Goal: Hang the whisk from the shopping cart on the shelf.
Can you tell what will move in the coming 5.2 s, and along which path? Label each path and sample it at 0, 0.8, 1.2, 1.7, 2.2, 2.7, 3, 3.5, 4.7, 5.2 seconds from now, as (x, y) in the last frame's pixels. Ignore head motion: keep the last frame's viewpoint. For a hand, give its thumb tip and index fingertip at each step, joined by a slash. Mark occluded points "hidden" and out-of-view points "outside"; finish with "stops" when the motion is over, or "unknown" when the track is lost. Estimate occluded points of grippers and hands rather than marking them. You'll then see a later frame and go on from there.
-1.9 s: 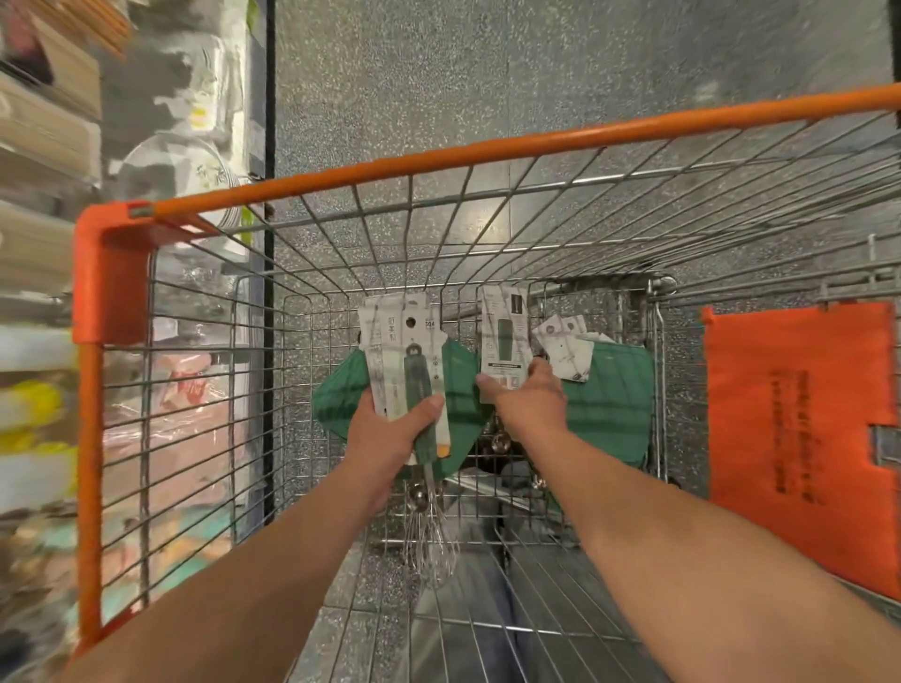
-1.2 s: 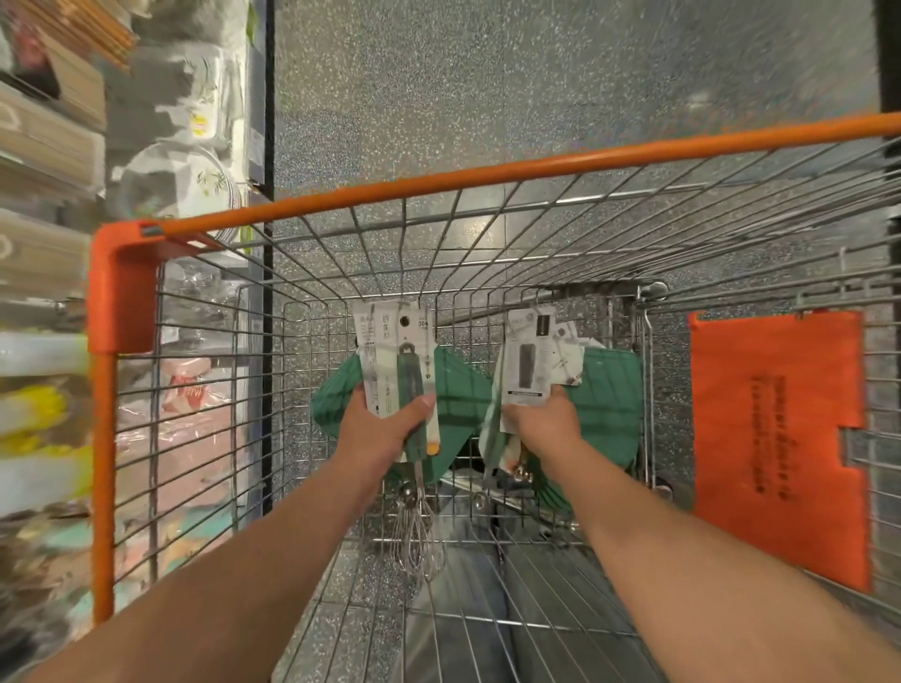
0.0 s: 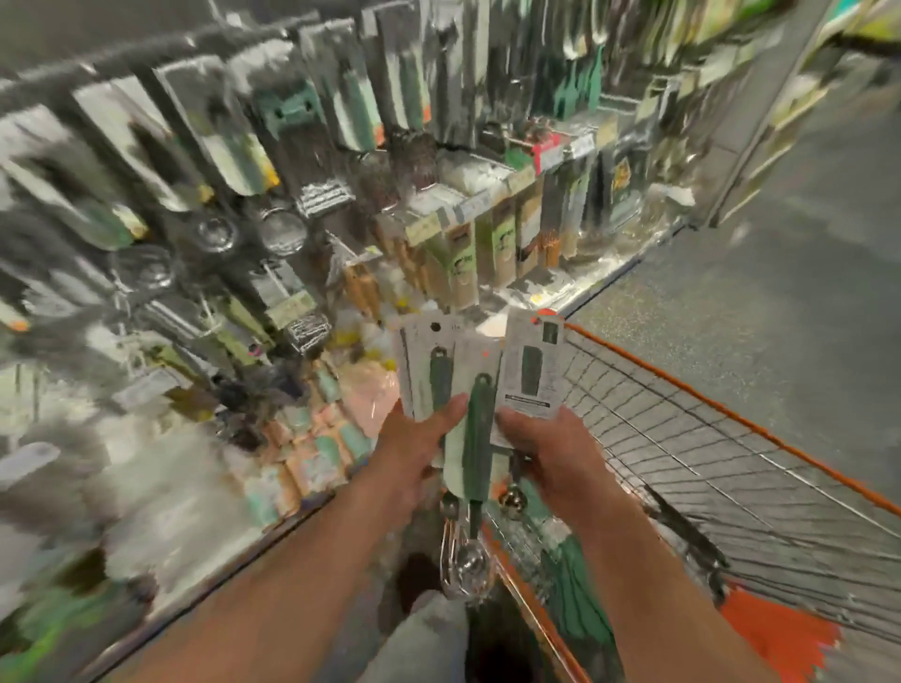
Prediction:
green-handled melon baller on card: (529, 391) outside outside outside outside outside outside outside hidden hidden
green-handled melon baller on card: (477, 444) outside outside outside outside outside outside outside outside outside
green-handled whisk on card: (436, 408) outside outside outside outside outside outside outside outside outside
left hand: (474, 399)/(457, 391) outside outside outside outside outside outside outside outside outside
right hand: (496, 418)/(491, 407) outside outside outside outside outside outside outside outside outside

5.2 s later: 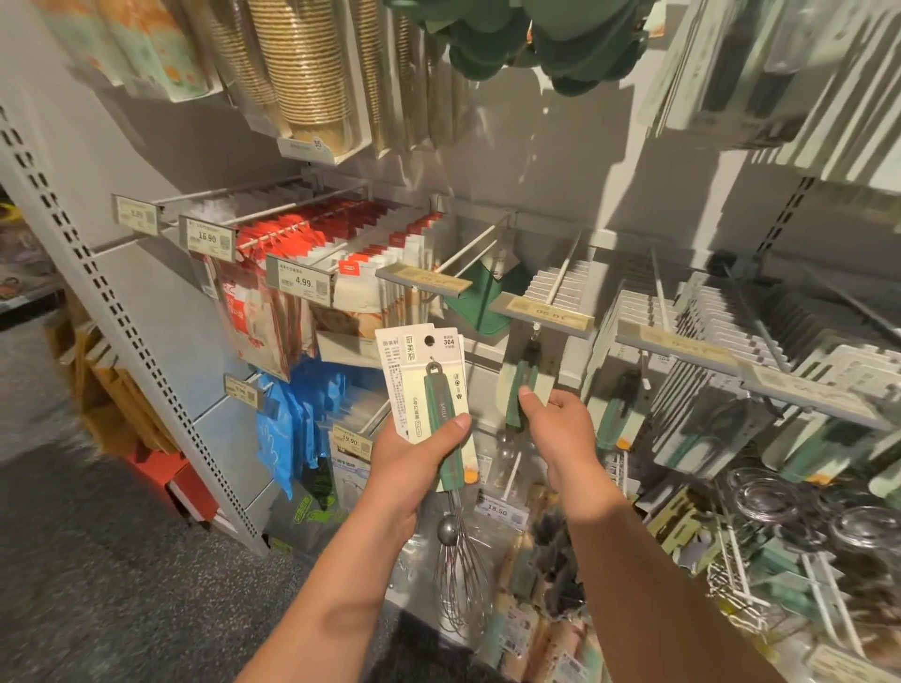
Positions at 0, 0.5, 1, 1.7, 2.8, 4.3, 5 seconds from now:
green-handled whisk on card: (446, 439) (450, 449) (462, 468) (582, 482) (613, 436) (620, 423) (620, 423)
green-handled melon baller on card: (400, 401) (399, 410) (415, 429) (524, 456) (531, 443) (529, 456) (530, 434)
green-handled whisk on card: hidden hidden hidden hidden (549, 453) (509, 470) (456, 455)
left hand: (468, 417)/(448, 395) (456, 414)/(458, 408) (438, 418)/(453, 419) (528, 454)/(533, 431) (540, 447)/(540, 427) (475, 430)/(532, 443) (450, 433)/(459, 419)
right hand: (525, 381)/(541, 387) (469, 437)/(472, 432) (461, 472)/(472, 455) (573, 480)/(587, 459) (614, 426)/(642, 434) (534, 476)/(516, 506) (515, 441)/(509, 434)

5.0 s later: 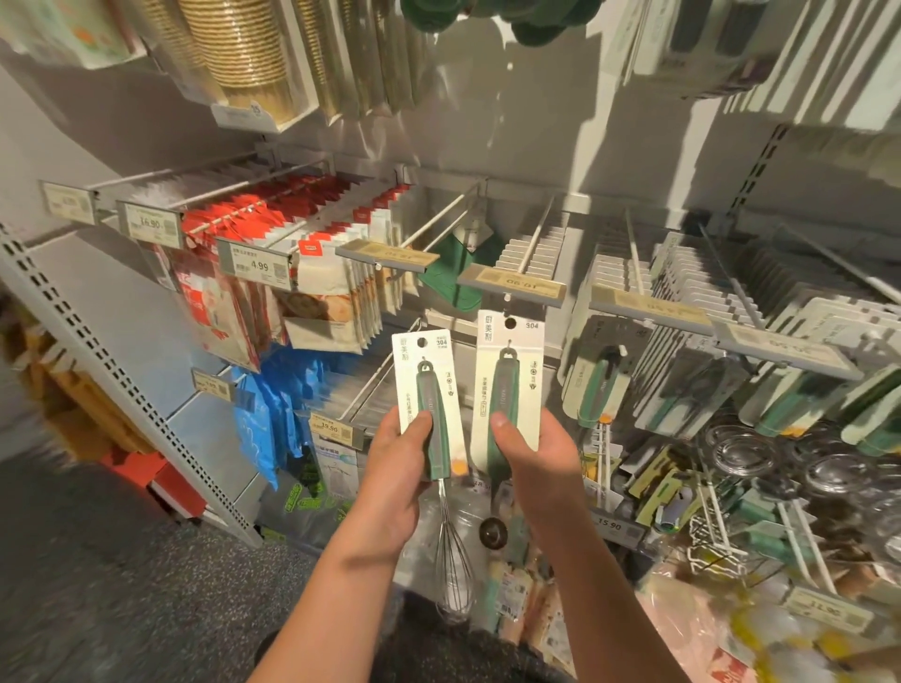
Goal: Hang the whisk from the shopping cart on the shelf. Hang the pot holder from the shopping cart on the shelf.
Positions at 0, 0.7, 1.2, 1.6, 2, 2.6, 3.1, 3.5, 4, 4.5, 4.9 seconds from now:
green-handled melon baller on card: (504, 411) (507, 369) stops
green-handled whisk on card: (435, 437) (435, 412) (470, 430) (537, 433) (591, 441) (597, 407) (594, 399) stops
left hand: (427, 414)/(435, 400) (428, 388)/(433, 368) (466, 406)/(472, 395) (532, 429)/(532, 414) (556, 430)/(570, 418) (543, 420)/(555, 410) (605, 444)/(616, 452) unknown
right hand: (492, 418)/(487, 412) (497, 362)/(514, 372) (510, 419)/(506, 422) (530, 438)/(526, 440) (588, 441)/(583, 434) (606, 398)/(603, 402) (638, 464)/(623, 487) outside outside outside outside

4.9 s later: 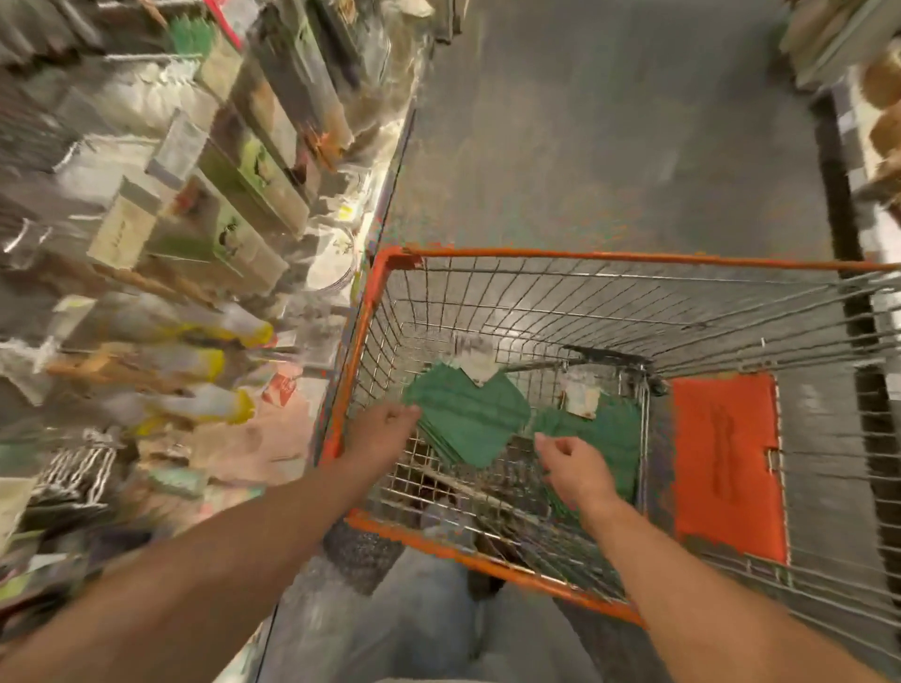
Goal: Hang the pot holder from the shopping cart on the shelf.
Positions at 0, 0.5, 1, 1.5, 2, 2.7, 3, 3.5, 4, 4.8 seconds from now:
stack of green pot holders: (469, 413) (469, 413) (469, 414) (474, 424) (466, 417) (492, 402) (492, 491) outside hidden hidden
left hand: (416, 405)/(412, 429) (441, 367)/(421, 368) (459, 382)/(420, 362) (468, 396)/(436, 381) (477, 412)/(462, 393) (496, 360)/(462, 326) (420, 370)/(422, 385) unknown
right hand: (534, 432)/(538, 451) (505, 382)/(513, 393) (483, 373)/(501, 364) (490, 380)/(501, 373) (501, 383)/(510, 370) (515, 300)/(513, 302) (454, 342)/(444, 325) unknown

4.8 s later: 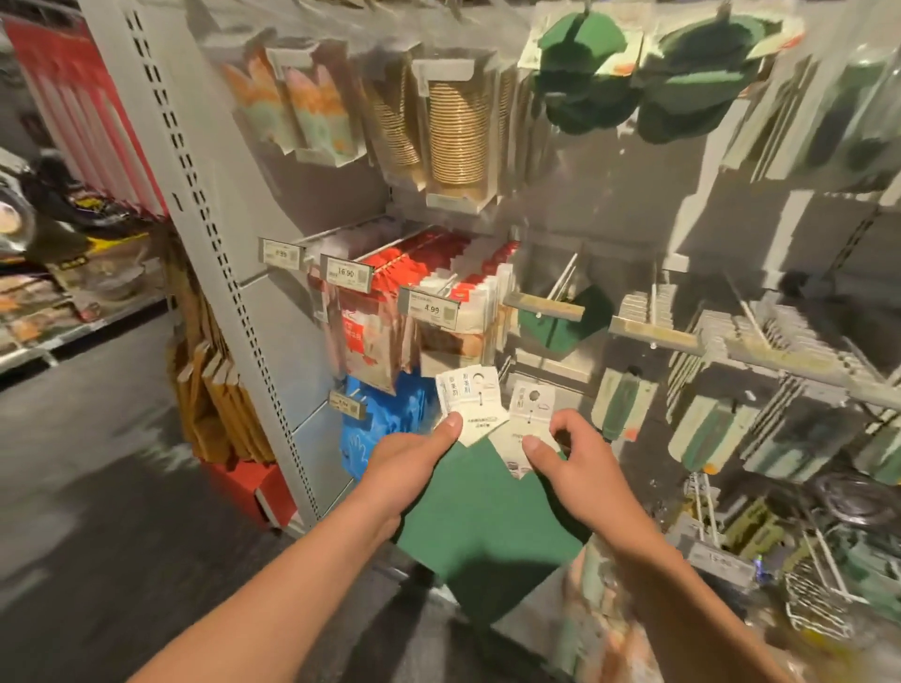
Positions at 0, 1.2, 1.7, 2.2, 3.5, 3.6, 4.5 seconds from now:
stack of green pot holders: (453, 514) (426, 441) (418, 434) (427, 437) (452, 438) (451, 438) (422, 438)
green pot holder with tag: (514, 528) (488, 381) (496, 377) (499, 336) (446, 286) stops
green pot holder with tag: hidden hidden hidden hidden (414, 367) (414, 369) (483, 385)
left hand: (461, 417)/(466, 453) (434, 370)/(414, 405) (426, 360)/(403, 394) (435, 360)/(402, 396) (462, 364)/(471, 397) (461, 368)/(472, 395) (439, 365)/(420, 400)
right hand: (527, 439)/(548, 446) (548, 356)/(556, 347) (552, 343)/(563, 349) (551, 348)/(560, 341) (494, 383)/(504, 370) (494, 385)/(503, 372) (549, 360)/(559, 355)

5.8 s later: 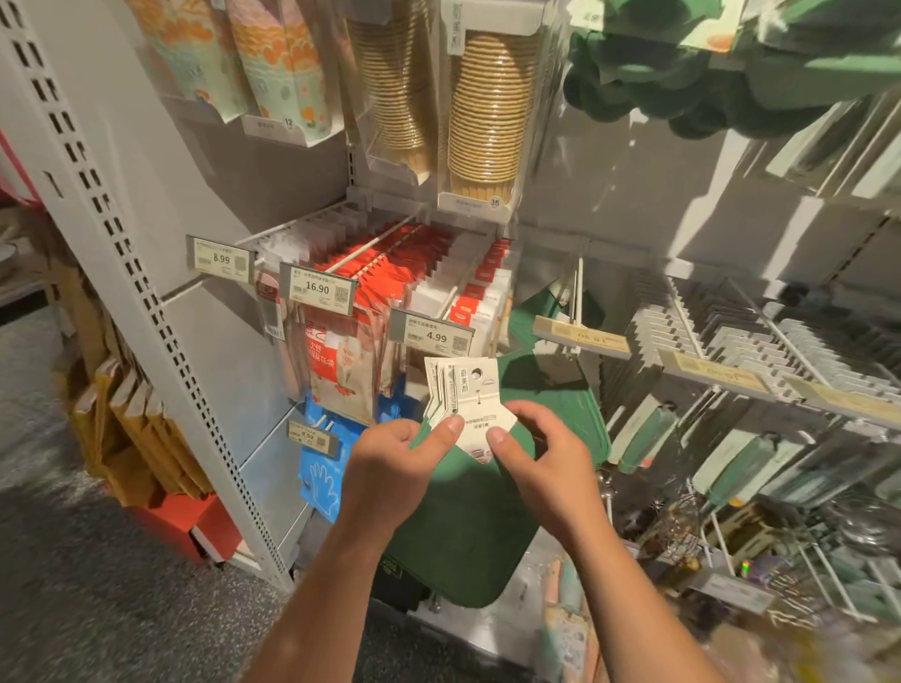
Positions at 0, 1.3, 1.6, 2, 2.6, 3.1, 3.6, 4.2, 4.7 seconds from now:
stack of green pot holders: (453, 514) (455, 513) (450, 507) (435, 492) (452, 490) (470, 531) (481, 560) (467, 558) (454, 557)
green pot holder with tag: (469, 517) (564, 492) (564, 479) (558, 435) (573, 392) stops
green pot holder with tag: hidden hidden hidden hidden hidden (483, 535) (499, 568) (517, 558) (518, 544)
left hand: (459, 419)/(410, 469) (477, 421)/(414, 460) (459, 416)/(403, 456) (436, 405)/(410, 444) (443, 401)/(410, 442) (478, 439)/(443, 466) (497, 451)/(445, 490) (506, 453)/(469, 487) (488, 432)/(449, 487)
right hand: (489, 433)/(498, 411) (582, 415)/(586, 399) (576, 394)/(587, 384) (572, 377)/(583, 375) (569, 376)/(595, 370) (509, 432)/(520, 429) (510, 453)/(526, 461) (546, 451)/(561, 466) (545, 427)/(558, 435)

